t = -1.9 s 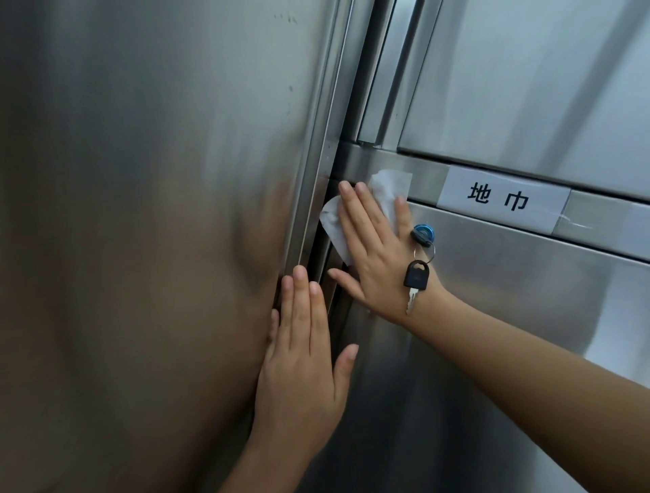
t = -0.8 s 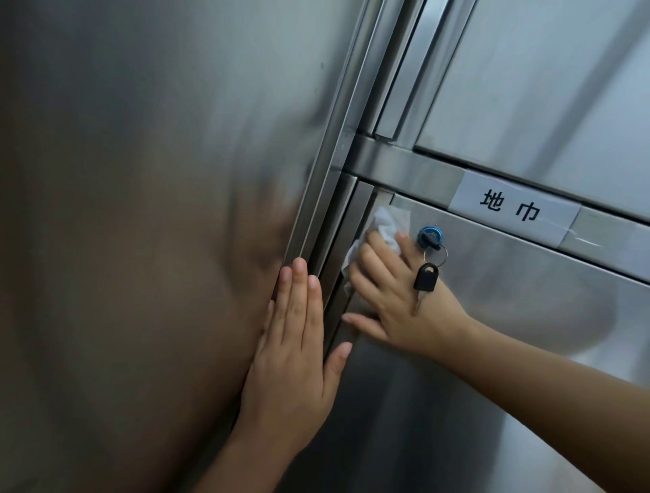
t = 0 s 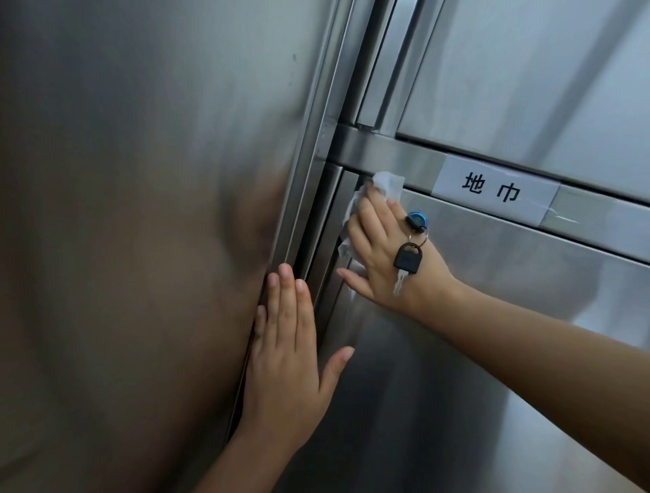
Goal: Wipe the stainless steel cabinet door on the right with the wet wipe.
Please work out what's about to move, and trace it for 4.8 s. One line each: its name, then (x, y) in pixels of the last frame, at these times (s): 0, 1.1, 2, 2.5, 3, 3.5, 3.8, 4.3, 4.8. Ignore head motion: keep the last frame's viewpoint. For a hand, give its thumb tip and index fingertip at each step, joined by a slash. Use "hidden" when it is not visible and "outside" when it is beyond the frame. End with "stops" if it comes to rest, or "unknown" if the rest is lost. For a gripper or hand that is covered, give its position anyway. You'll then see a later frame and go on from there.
white wet wipe: (371, 206) (331, 312) (309, 367) (289, 419) (272, 461) (280, 441) (300, 388) (336, 298) (366, 232)
left hand: (348, 332)/(293, 275) (391, 435)/(324, 407) (358, 487)/(298, 463) outside/(285, 488) outside outside (324, 480)/(277, 457) (343, 409)/(294, 384) (357, 354)/(297, 314)
right hand: (341, 261)/(368, 215) (320, 377)/(324, 324) (305, 424)/(306, 376) (293, 473)/(287, 425) outside/(257, 469) outside/(260, 456) (305, 455)/(288, 411) (328, 347)/(328, 311) (349, 279)/(353, 232)

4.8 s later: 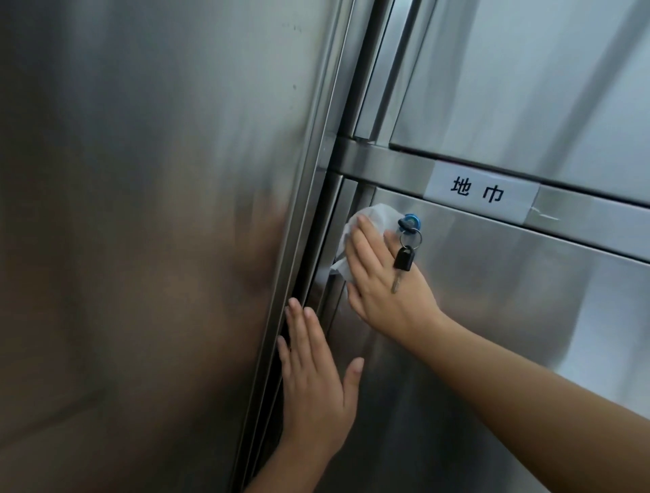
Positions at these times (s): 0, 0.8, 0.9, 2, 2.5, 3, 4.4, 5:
white wet wipe: (366, 234) (367, 225) (363, 215) (352, 207) (323, 305) (297, 384) (294, 386) (332, 265)
left hand: (357, 343)/(304, 309) (358, 306)/(318, 256) (352, 308)/(315, 258) (338, 333)/(297, 285) (315, 420)/(277, 370) (295, 482)/(261, 429) (310, 477)/(273, 427) (335, 334)/(287, 293)
right hand: (351, 277)/(355, 234) (353, 259)/(366, 208) (345, 253)/(359, 198) (319, 260)/(333, 199) (303, 360)/(303, 299) (284, 438)/(278, 378) (284, 437)/(276, 381) (305, 315)/(310, 257)

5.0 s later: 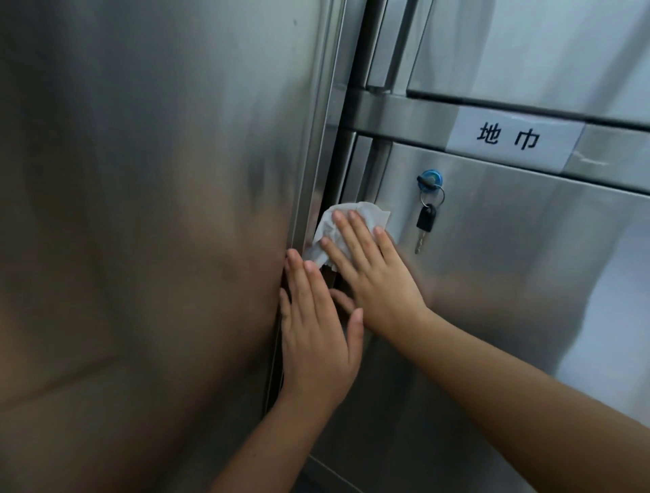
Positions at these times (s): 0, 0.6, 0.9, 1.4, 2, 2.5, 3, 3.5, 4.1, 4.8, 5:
white wet wipe: (347, 230) (387, 118) (427, 29) (424, 30) (418, 21) (415, 47) outside outside (428, 7) outside outside
left hand: (352, 298)/(302, 259) (388, 233)/(332, 166) (409, 154)/(372, 111) (413, 26)/outside (403, 48)/outside (407, 57)/outside outside outside (445, 68)/outside (442, 56)/outside outside
right hand: (322, 281)/(324, 222) (336, 179)/(378, 96) (365, 99)/outside (416, 98)/(383, 48) (407, 83)/(377, 23) (405, 119)/(375, 66) outside outside (418, 67)/(384, 12) outside outside

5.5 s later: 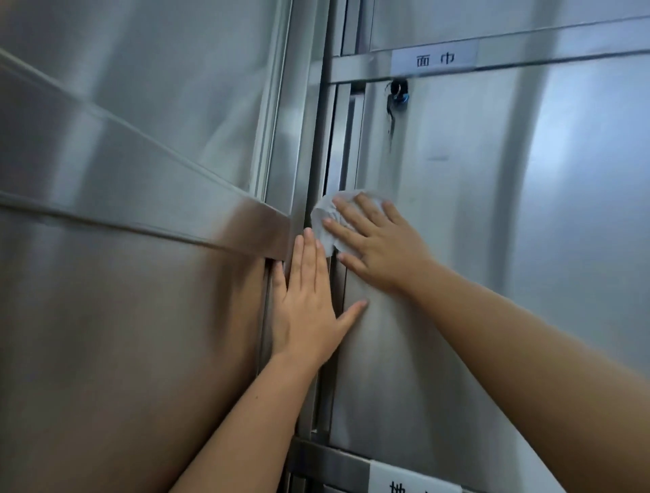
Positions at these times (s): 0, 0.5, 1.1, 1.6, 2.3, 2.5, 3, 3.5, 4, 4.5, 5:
white wet wipe: (344, 217) (347, 138) (346, 112) (348, 110) (368, 134) (367, 154) (361, 209) (354, 274) (347, 339) (341, 402) (343, 358)
left hand: (366, 291)/(310, 232) (372, 284)/(315, 240) (370, 288)/(318, 244) (370, 288)/(317, 243) (369, 292)/(317, 247) (367, 302)/(316, 256) (368, 362)/(316, 310) (342, 426)/(293, 370) (334, 476)/(277, 413) outside/(280, 450) outside/(279, 458)
right hand: (335, 250)/(323, 209) (328, 166)/(333, 125) (325, 142)/(335, 100) (323, 144)/(341, 95) (320, 172)/(356, 118) (319, 194)/(352, 140) (312, 250)/(349, 196) (305, 314)/(341, 259) (299, 384)/(334, 324) (298, 450)/(329, 385) (303, 406)/(326, 342)

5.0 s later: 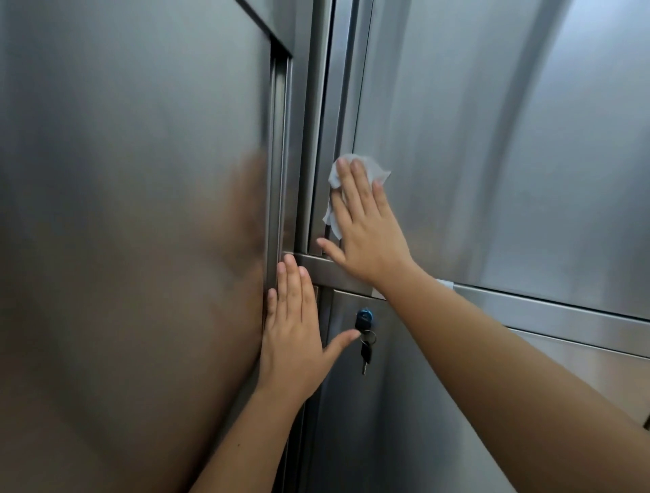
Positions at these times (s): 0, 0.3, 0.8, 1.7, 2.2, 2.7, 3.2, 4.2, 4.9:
white wet wipe: (353, 185) (349, 232) (349, 228) (369, 64) outside outside (344, 54) (333, 238) (334, 188)
left hand: (356, 320)/(295, 269) (358, 318)/(298, 263) (350, 310)/(298, 268) (381, 129)/(303, 72) (383, 121)/(307, 62) (375, 126)/(306, 78) (364, 171)/(297, 120) (343, 275)/(293, 226) (348, 237)/(302, 185)
right hand: (315, 227)/(336, 171) (317, 283)/(327, 230) (321, 281)/(334, 231) (327, 129)/(342, 71) (335, 26)/outside (332, 42)/outside (329, 109)/(311, 56) (327, 284)/(310, 242) (320, 236)/(302, 189)

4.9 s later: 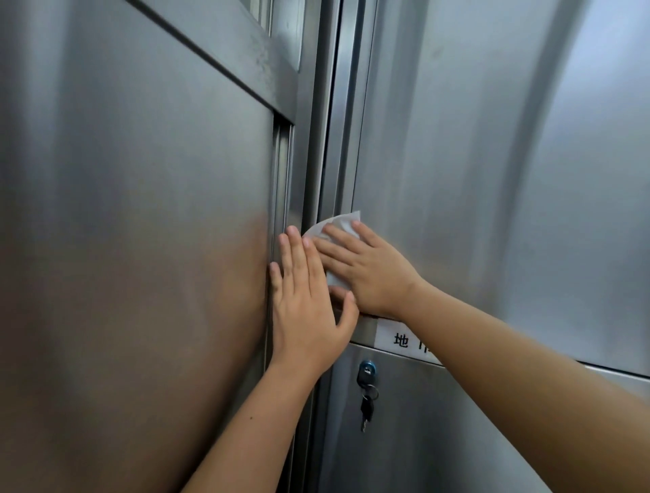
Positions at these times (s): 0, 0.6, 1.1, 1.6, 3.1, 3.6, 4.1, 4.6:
white wet wipe: (334, 238) (341, 98) outside outside outside outside outside outside
left hand: (346, 287)/(302, 236) (366, 158)/(319, 113) (370, 27)/outside outside outside outside outside outside
right hand: (321, 284)/(303, 239) (327, 140)/(309, 99) (334, 29)/outside outside outside outside outside outside

